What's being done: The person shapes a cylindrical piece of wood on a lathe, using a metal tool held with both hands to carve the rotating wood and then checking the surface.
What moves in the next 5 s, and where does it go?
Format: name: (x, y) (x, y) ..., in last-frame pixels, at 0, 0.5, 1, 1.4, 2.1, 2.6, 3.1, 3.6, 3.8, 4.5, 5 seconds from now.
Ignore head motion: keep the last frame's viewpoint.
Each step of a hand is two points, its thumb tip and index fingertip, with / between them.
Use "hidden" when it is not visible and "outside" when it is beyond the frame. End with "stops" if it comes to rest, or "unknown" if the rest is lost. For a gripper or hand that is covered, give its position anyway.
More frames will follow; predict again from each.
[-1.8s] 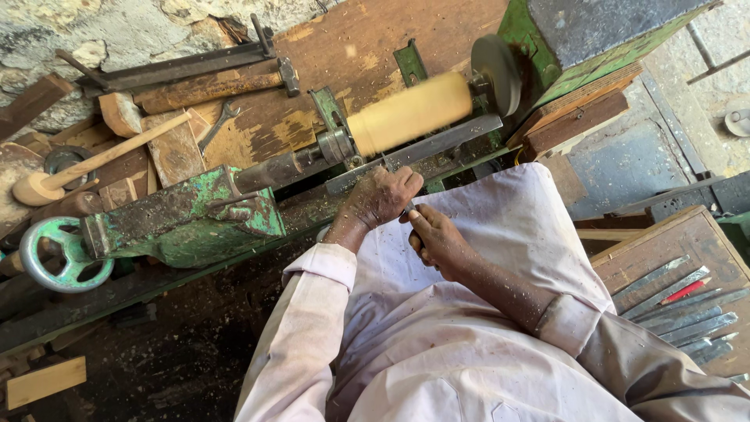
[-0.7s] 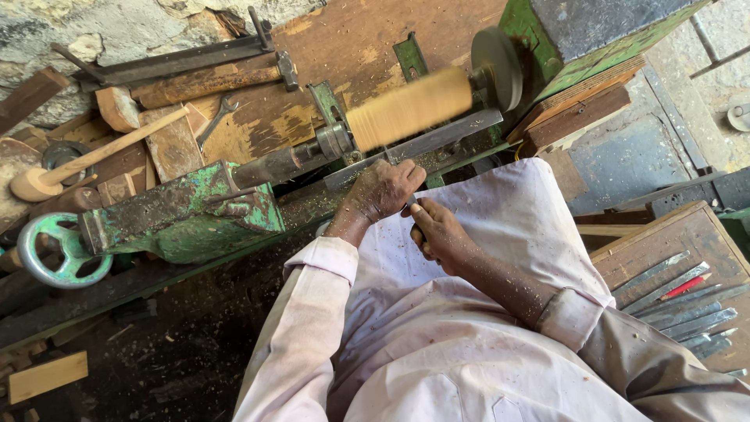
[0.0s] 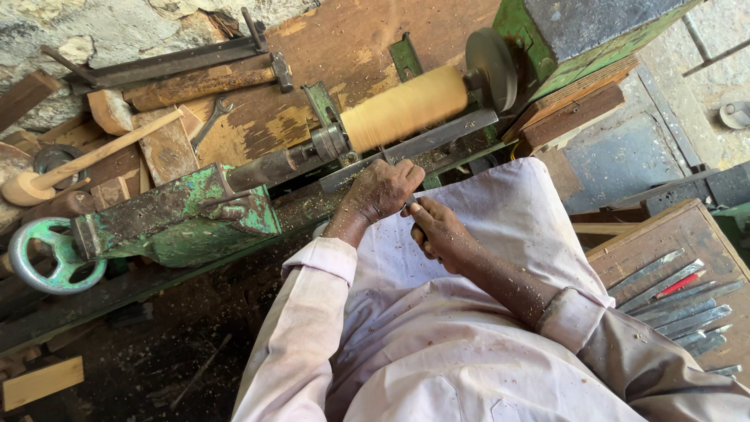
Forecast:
metal turning chisel with wooden handle: (409, 199) (413, 200) (420, 198) (420, 200) (426, 197) (424, 195) (416, 197) (410, 198) (408, 199) (400, 201) (397, 201)
left hand: (412, 182)/(409, 180) (416, 182)/(415, 179) (420, 183)/(418, 178) (421, 181)/(419, 177) (428, 180)/(429, 174) (426, 179)/(424, 174) (418, 185)/(416, 176) (412, 185)/(408, 178) (409, 186)/(406, 179) (403, 191)/(400, 175) (397, 188)/(397, 176)
right hand: (414, 206)/(403, 216) (418, 206)/(406, 216) (422, 204)/(411, 213) (424, 204)/(412, 213) (431, 200)/(418, 209) (427, 201)/(416, 210) (420, 203)/(410, 213) (414, 202)/(405, 215) (411, 203)/(403, 216) (404, 203)/(396, 218) (401, 205)/(393, 219)

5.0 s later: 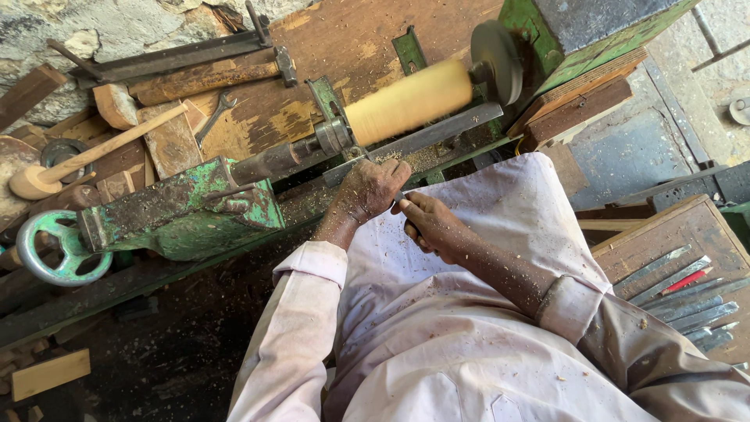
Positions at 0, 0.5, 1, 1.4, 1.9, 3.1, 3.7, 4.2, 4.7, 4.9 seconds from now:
metal turning chisel with wooden handle: (400, 197) (405, 196) (434, 189) (435, 189) (434, 185) (440, 183) (443, 177) (445, 177) stops
left hand: (400, 184)/(399, 172) (406, 186)/(406, 172) (436, 177)/(436, 166) (437, 185)/(436, 165) (437, 185)/(436, 163) (442, 175)/(442, 162) (443, 175)/(441, 157) (446, 166)/(446, 155) (446, 174)/(447, 154) (448, 172)/(448, 153)
right hand: (403, 201)/(395, 214) (407, 200)/(397, 211) (437, 194)/(425, 203) (439, 192)/(426, 201) (439, 189)/(427, 201) (444, 188)/(432, 201) (447, 183)/(434, 196) (451, 183)/(437, 194) stops

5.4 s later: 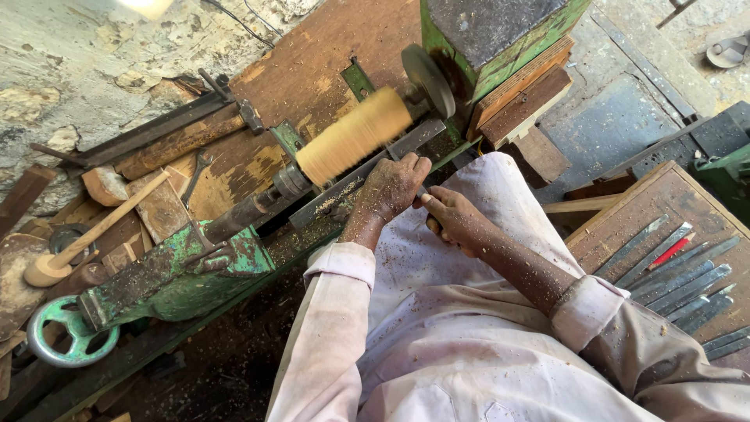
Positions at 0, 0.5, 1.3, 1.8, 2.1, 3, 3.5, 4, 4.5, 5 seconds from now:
metal turning chisel with wooden handle: (420, 191) (425, 187) (434, 185) stops
left hand: (423, 183)/(418, 169) (426, 182)/(422, 165) (435, 176)/(431, 161) (437, 179)/(431, 161) (439, 177)/(434, 158) (435, 180)/(435, 156) (434, 181)/(435, 154) (436, 179)/(435, 155) (435, 173)/(432, 158) (434, 180)/(428, 159)
right hand: (425, 194)/(417, 209) (430, 192)/(421, 205) (438, 188)/(430, 202) (440, 185)/(432, 199) (442, 183)/(433, 198) (440, 184)/(429, 193) (438, 184)/(428, 192) (440, 182)/(430, 195) stops

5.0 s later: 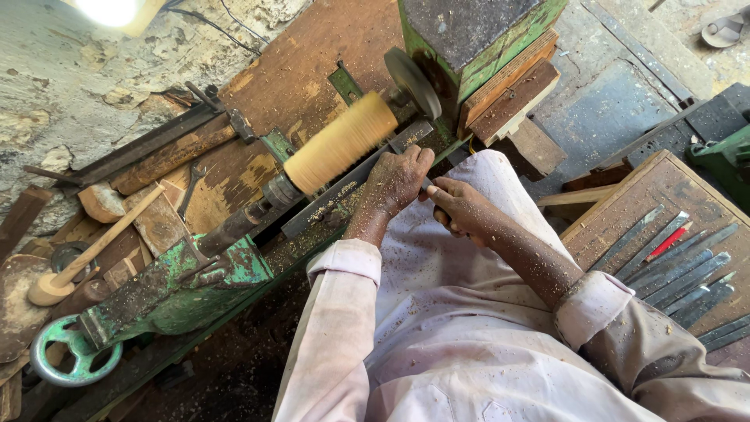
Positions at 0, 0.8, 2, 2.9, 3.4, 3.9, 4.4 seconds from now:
metal turning chisel with wooden handle: (425, 183) (420, 186) (413, 190) (408, 195) (405, 197) (403, 202) (400, 201)
left hand: (427, 182)/(420, 162) (422, 183)/(414, 168) (414, 183)/(410, 169) (409, 194)/(402, 175) (404, 190)/(400, 175) (401, 189)/(398, 176) (400, 189)/(395, 179)
right hand: (431, 187)/(423, 202) (426, 193)/(419, 208) (417, 196)/(410, 209) (411, 201)/(405, 215) (408, 204)/(403, 218) stops

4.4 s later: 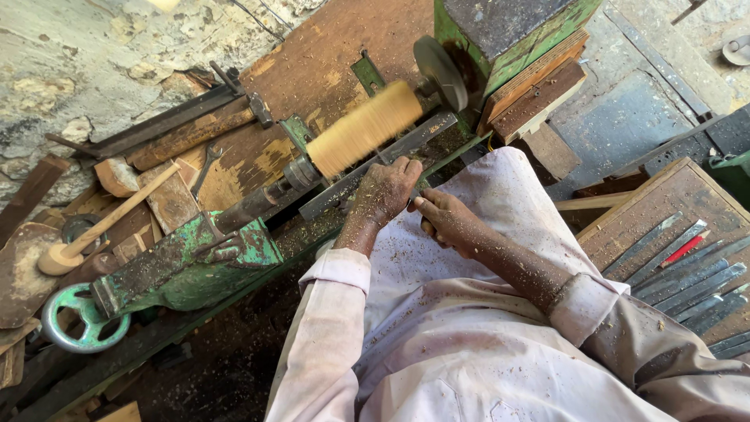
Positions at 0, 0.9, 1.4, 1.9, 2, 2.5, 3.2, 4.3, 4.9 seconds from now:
metal turning chisel with wooden handle: (414, 193) (412, 196) (409, 199) (407, 202) (407, 202) (405, 203) (403, 202) (399, 206) (398, 205)
left hand: (414, 182)/(411, 171) (412, 188)/(410, 173) (410, 188)/(407, 175) (406, 190)/(405, 178) (407, 191)/(405, 178) (405, 192)/(403, 181) (401, 190)/(401, 177) (398, 194)/(396, 182) (398, 195)/(395, 183)
right hand: (418, 199)/(412, 213) (415, 202)/(409, 216) (414, 205)/(409, 219) (411, 209)/(406, 223) (411, 208)/(406, 222) (409, 208)/(404, 223) (406, 208)/(402, 223) stops

